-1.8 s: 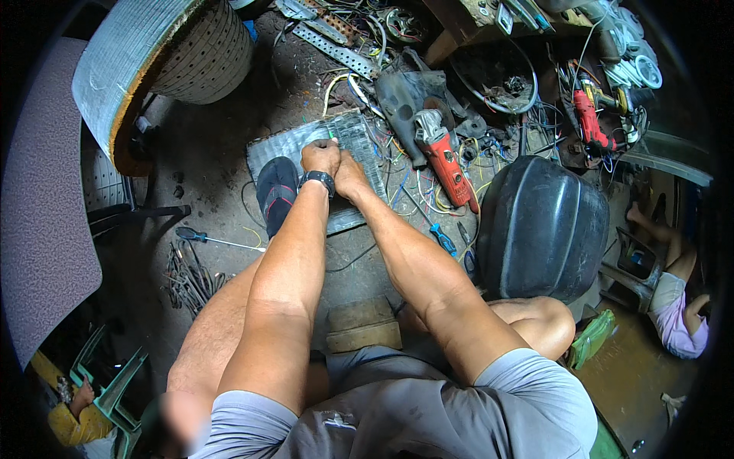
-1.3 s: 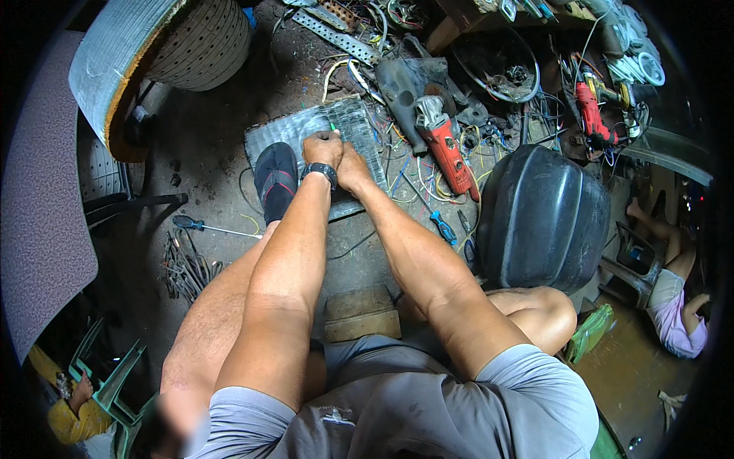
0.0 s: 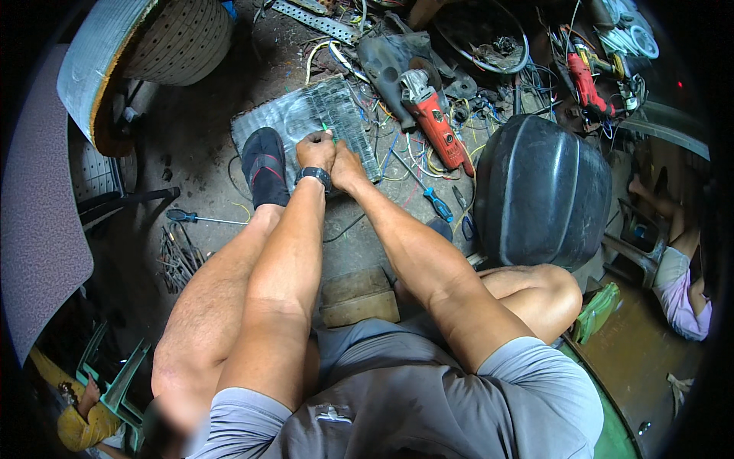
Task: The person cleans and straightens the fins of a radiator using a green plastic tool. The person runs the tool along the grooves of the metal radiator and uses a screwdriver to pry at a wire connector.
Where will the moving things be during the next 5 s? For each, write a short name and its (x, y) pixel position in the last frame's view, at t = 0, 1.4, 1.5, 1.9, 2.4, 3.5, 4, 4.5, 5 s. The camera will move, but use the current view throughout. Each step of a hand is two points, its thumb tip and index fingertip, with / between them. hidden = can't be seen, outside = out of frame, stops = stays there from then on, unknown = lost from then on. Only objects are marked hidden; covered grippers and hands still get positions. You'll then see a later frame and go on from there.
green plastic tool: (330, 135) (337, 150) (337, 153) (340, 158) (341, 167) (349, 185) (349, 192) (355, 198) (364, 201)
left hand: (329, 131)/(324, 137) (337, 150)/(332, 156) (337, 152)/(332, 157) (339, 157)/(335, 162) (342, 166)/(337, 169) (349, 183)/(344, 188) (352, 193)/(347, 199) (357, 199)/(351, 201) (367, 203)/(358, 202)
right hand: (324, 157)/(338, 150) (334, 176)/(345, 169) (334, 177)/(345, 170) (335, 183)/(347, 176) (338, 191)/(351, 182) (344, 210)/(356, 202) (350, 219)/(359, 210) (354, 223)/(363, 213) (365, 226)/(371, 216)

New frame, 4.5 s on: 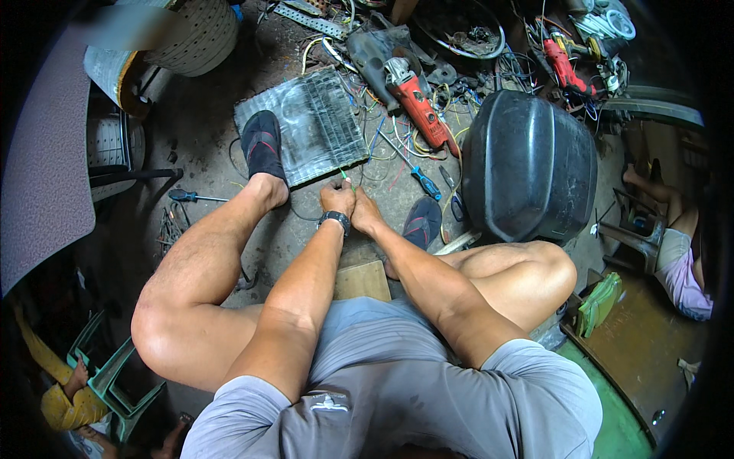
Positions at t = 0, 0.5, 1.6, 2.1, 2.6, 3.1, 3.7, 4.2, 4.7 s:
green plastic tool: (346, 179) (355, 181) (302, 95) (302, 95) (307, 97) (309, 100) (310, 109) (315, 109) (307, 100)
left hand: (348, 178)/(342, 182) (356, 181)/(349, 182) (301, 92)/(299, 97) (302, 91)/(300, 100) (305, 93)/(305, 102) (306, 96)/(305, 105) (308, 102)/(307, 110) (310, 100)/(308, 109) (304, 92)/(302, 101)
right hand: (345, 202)/(355, 195) (356, 205)/(361, 196) (298, 114)/(309, 106) (296, 112)/(310, 108) (301, 111)/(311, 111) (303, 113)/(312, 113) (305, 121)/(315, 120) (303, 125)/(316, 119) (302, 110)/(312, 111)

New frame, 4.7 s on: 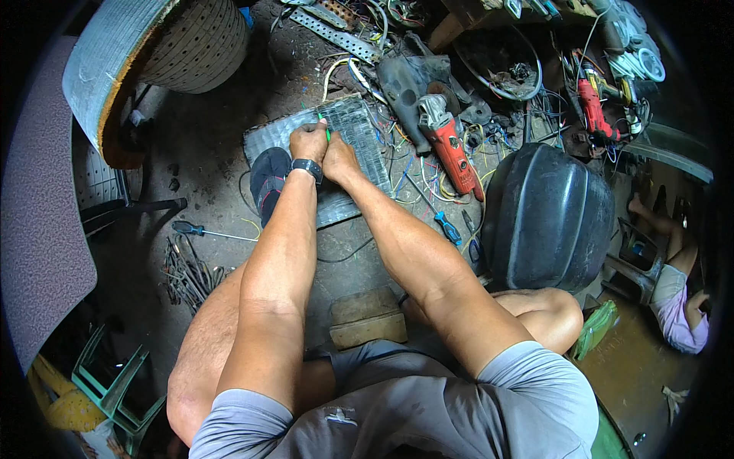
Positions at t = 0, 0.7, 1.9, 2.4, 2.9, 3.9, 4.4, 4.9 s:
green plastic tool: (326, 129) (323, 134) (330, 146) (332, 151) (332, 150) (337, 164) (342, 176) (343, 183)
left hand: (322, 120)/(318, 128) (319, 125)/(317, 135) (325, 135)/(324, 145) (328, 142)/(323, 151) (332, 148)/(326, 159) (336, 161)/(333, 170) (338, 168)/(335, 176) (340, 175)/(335, 185)
right hand: (321, 143)/(330, 142) (319, 151)/(331, 146) (325, 164)/(337, 158) (328, 169)/(338, 164) (327, 174)/(337, 171) (337, 187)/(344, 183) (336, 195)/(346, 189) (339, 201)/(348, 196)

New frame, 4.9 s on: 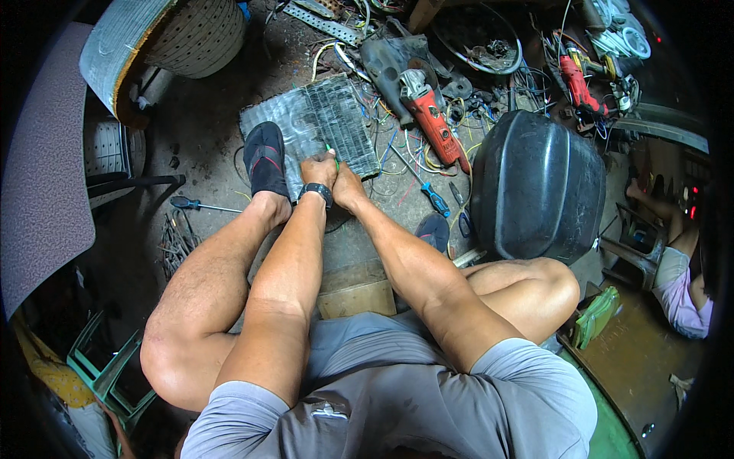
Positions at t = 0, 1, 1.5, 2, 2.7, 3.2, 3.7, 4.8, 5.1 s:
green plastic tool: (334, 158) (337, 171) (340, 176) (344, 184) (349, 195) (351, 201) (357, 210) (358, 153) (302, 136)
left hand: (330, 151)/(327, 161) (333, 163)/(333, 171) (337, 168)/(334, 176) (340, 174)/(337, 184) (346, 185)/(342, 195) (347, 191)/(342, 198) (351, 201)/(345, 209) (166, 143)/(162, 129) (236, 120)/(265, 136)
right hand: (329, 173)/(338, 170) (335, 184)/(341, 183) (335, 192)/(342, 188) (338, 197)/(345, 194) (343, 207)/(351, 204) (345, 216)/(352, 210) (349, 222)/(354, 217) (350, 149)/(351, 163) (298, 137)/(272, 165)

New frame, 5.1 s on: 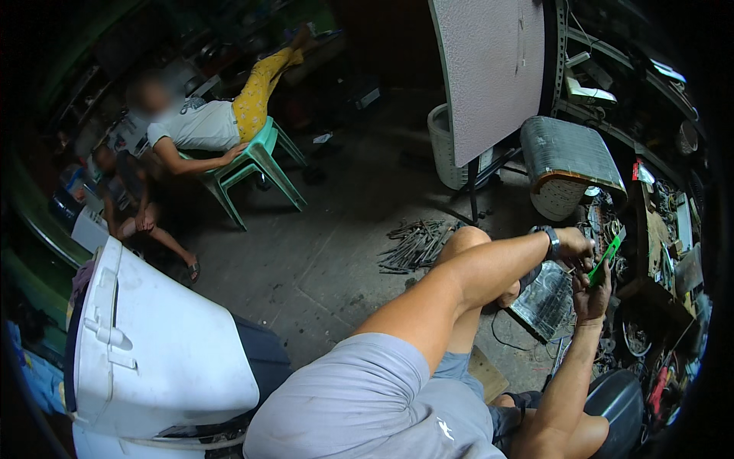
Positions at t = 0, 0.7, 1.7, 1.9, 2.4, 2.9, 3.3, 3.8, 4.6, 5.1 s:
green plastic tool: (606, 258) (597, 298) (592, 300) (579, 297) (579, 297) (580, 288) (609, 298) (618, 288) (616, 287) (612, 289)
left hand: (587, 239)/(581, 253) (561, 271)/(561, 262) (576, 247)/(579, 241) (588, 259)/(593, 254) (597, 284)/(603, 277) (603, 283)/(611, 277) (601, 256)/(602, 252) (581, 257)/(581, 251) (555, 205)/(554, 201) (401, 288)/(396, 291)
right hand: (603, 258)/(594, 256) (598, 311)/(604, 308) (598, 311)/(600, 305) (590, 307)/(592, 301) (585, 305)/(585, 298) (592, 299)/(591, 297) (611, 311)/(615, 308) (615, 305)/(618, 306) (613, 304)/(614, 307) (606, 305)/(609, 309)

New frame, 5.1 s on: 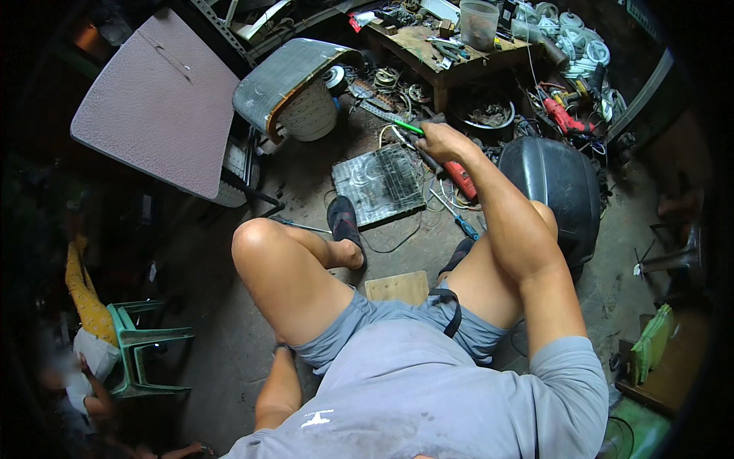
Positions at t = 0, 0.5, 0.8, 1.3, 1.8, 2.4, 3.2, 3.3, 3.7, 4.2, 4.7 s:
green plastic tool: (409, 127) (422, 169) (427, 218) (383, 177) (382, 168) stops
left hand: (290, 310)/(291, 314) (331, 272)/(331, 276) (338, 223)/(338, 225) (378, 176)/(379, 179) (382, 167)/(379, 169) stops
right hand: (419, 143)/(428, 141) (430, 180)/(437, 175) (428, 225)/(435, 222) (381, 185)/(390, 186) (379, 175)/(388, 176) (378, 175)/(386, 176) (375, 179)/(382, 178) stops

